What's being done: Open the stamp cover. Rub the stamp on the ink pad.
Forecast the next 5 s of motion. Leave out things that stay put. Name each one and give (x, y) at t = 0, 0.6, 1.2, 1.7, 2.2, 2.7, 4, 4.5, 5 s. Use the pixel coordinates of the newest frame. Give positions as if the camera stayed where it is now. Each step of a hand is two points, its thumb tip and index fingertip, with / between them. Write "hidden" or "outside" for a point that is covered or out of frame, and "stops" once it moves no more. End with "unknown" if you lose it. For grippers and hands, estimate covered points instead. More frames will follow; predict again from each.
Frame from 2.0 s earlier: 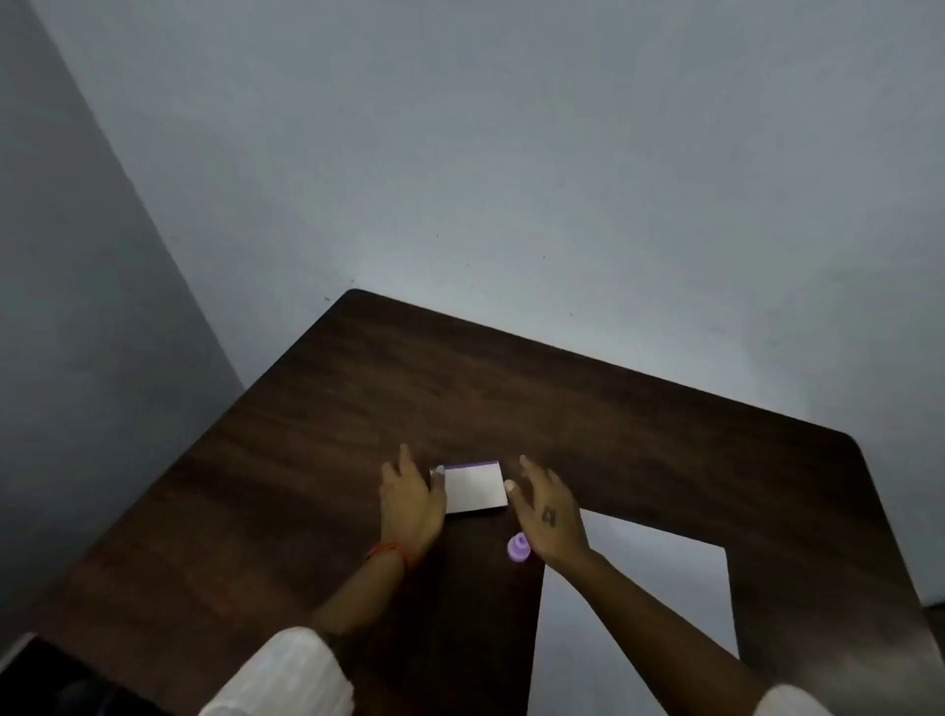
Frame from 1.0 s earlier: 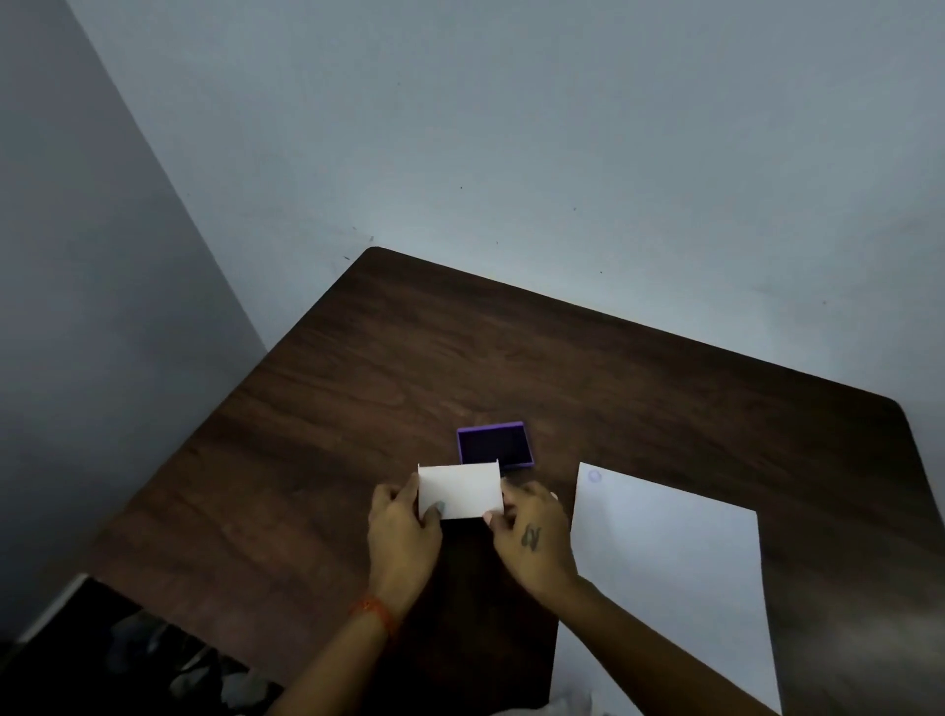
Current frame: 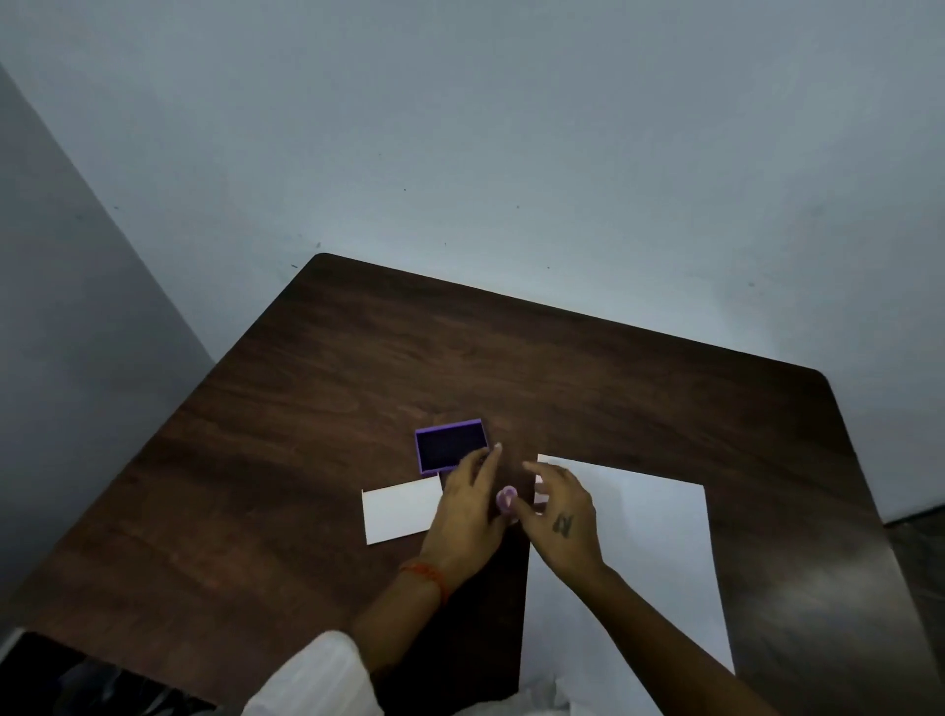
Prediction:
small lilac stamp: (508, 499) (524, 479) (529, 488) (535, 486) (564, 466) (562, 465) (467, 451) (475, 431) (470, 433)
round lilac stamp cap: (506, 505) (509, 483) (517, 489) (517, 487) (501, 502) (504, 514) stops
left hand: (512, 501)/(500, 442) (521, 486)/(520, 469) (529, 497)/(520, 478) (530, 498)/(523, 480) (515, 507)/(510, 484) (513, 518)/(510, 497) (444, 460)/(422, 413) stops
right hand: (502, 484)/(523, 463) (522, 476)/(521, 473) (530, 476)/(529, 471) (529, 478)/(529, 468) (570, 474)/(553, 462) (571, 477)/(555, 459) (467, 446)/(457, 432) (475, 425)/(471, 428) (469, 432)/(465, 426)

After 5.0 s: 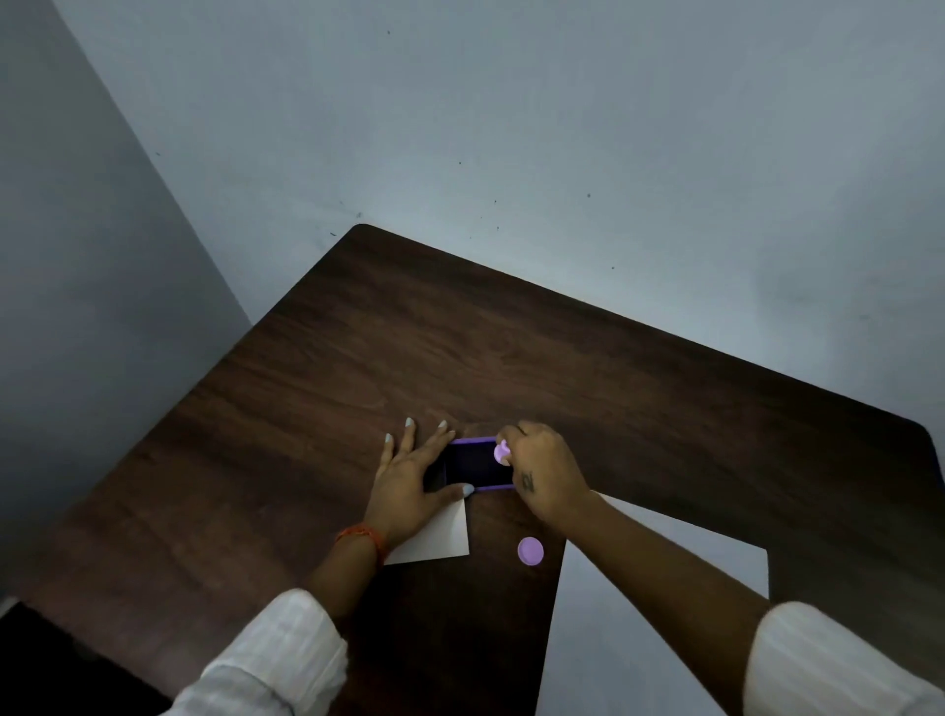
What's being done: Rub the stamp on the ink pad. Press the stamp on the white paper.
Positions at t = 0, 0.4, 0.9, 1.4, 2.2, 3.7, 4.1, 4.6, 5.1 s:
small lilac stamp: (503, 452) (508, 466) (506, 469) (478, 460) (461, 456) (582, 473) (670, 510) (654, 514) (616, 506)
left hand: (471, 479)/(453, 419) (470, 479)/(452, 420) (471, 480)/(453, 421) (471, 479)/(453, 420) (472, 479)/(454, 417) (468, 480)/(444, 416) (546, 504)/(530, 429) (589, 565)/(588, 479) (589, 567)/(582, 478)
right hand: (503, 451)/(498, 442) (507, 463)/(499, 453) (507, 462)/(501, 457) (482, 460)/(474, 437) (467, 459)/(457, 441) (583, 484)/(567, 467) (672, 524)/(643, 500) (644, 505)/(650, 509) (609, 502)/(620, 489)

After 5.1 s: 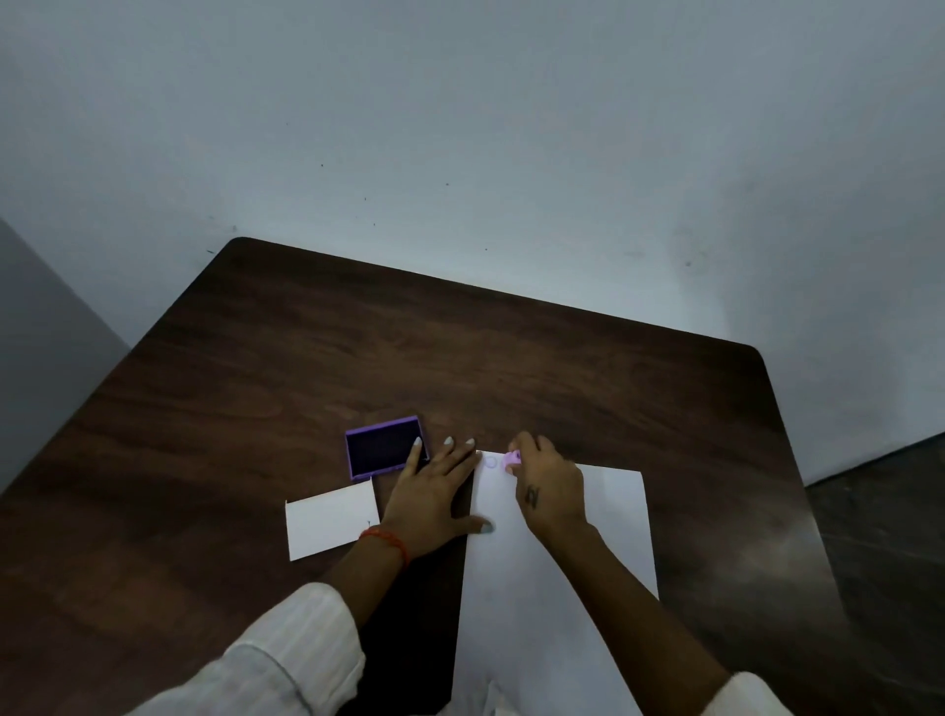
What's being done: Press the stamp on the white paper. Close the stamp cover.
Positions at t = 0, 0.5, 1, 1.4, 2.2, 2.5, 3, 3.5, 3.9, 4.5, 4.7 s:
small lilac stamp: (512, 461) (507, 464) (506, 466) (517, 457) (524, 506) (513, 499) (468, 482) (468, 485) (463, 485) (459, 491) (461, 481)
round lilac stamp cap: hidden hidden hidden hidden (439, 515) (442, 499) (445, 488) (450, 492) (446, 488) (445, 495) (441, 486)
left hand: (494, 520)/(480, 442) (495, 518)/(479, 440) (494, 519)/(478, 441) (493, 517)/(478, 441) (447, 518)/(444, 494) (452, 505)/(452, 477) (458, 499)/(459, 466) (463, 501)/(457, 480) (458, 501)/(450, 479) (458, 502)/(450, 484) (451, 496)/(448, 472)
right hand: (504, 458)/(515, 446) (498, 467)/(510, 441) (499, 470)/(504, 441) (508, 455)/(513, 452) (529, 509)/(513, 502) (516, 500)/(504, 492) (457, 481)/(462, 466) (454, 480)/(456, 478) (462, 469)/(463, 470) (454, 479)/(456, 479) (439, 487)/(449, 478)

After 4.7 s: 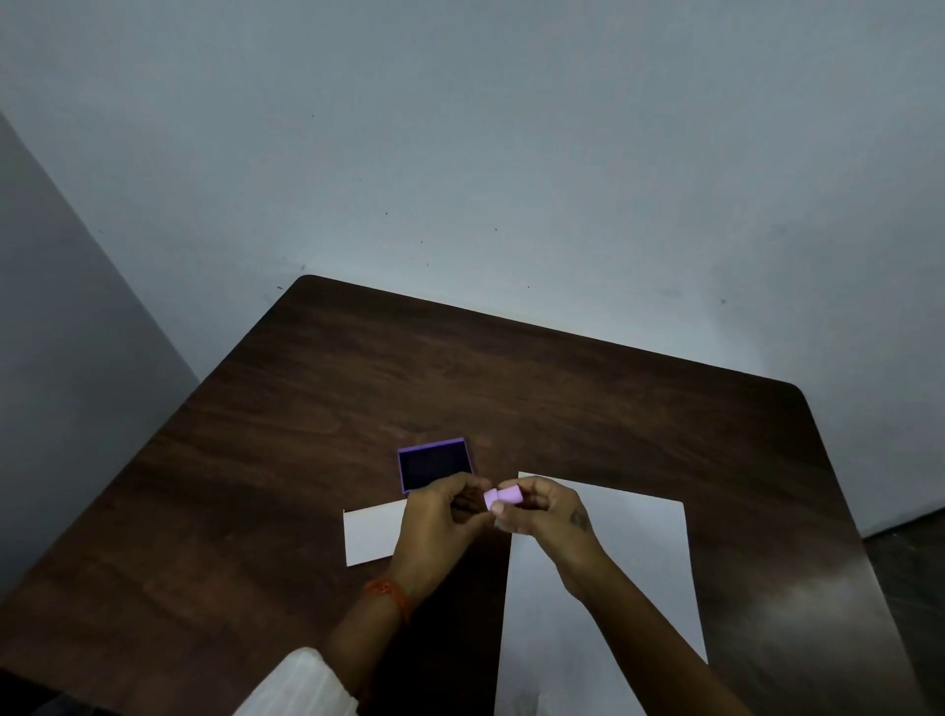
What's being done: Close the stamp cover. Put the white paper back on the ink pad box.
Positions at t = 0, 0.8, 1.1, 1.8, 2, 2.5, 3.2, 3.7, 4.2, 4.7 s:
small white paper card: (378, 531) (378, 531) (378, 531) (397, 493) (428, 459) (439, 478) (438, 483) (437, 477) (434, 467) (433, 465)
small lilac stamp: (508, 496) (479, 501) stops
round lilac stamp cap: (490, 499) hidden hidden hidden hidden hidden hidden hidden hidden (485, 519)
left hand: (499, 509)/(497, 486) (462, 508)/(448, 463) (387, 506)/(348, 465) (379, 502)/(353, 477) (404, 467)/(386, 445) (415, 491)/(401, 466) (413, 494)/(401, 470) (407, 482)/(396, 469) (406, 471)/(394, 470) (407, 466)/(398, 475)
right hand: (488, 501)/(496, 494) (463, 481)/(488, 449) (412, 500)/(444, 453) (425, 500)/(433, 466) (450, 463)/(463, 438) (456, 481)/(475, 456) (458, 485)/(471, 461) (456, 482)/(470, 456) (454, 473)/(468, 446) (454, 471)/(469, 445)

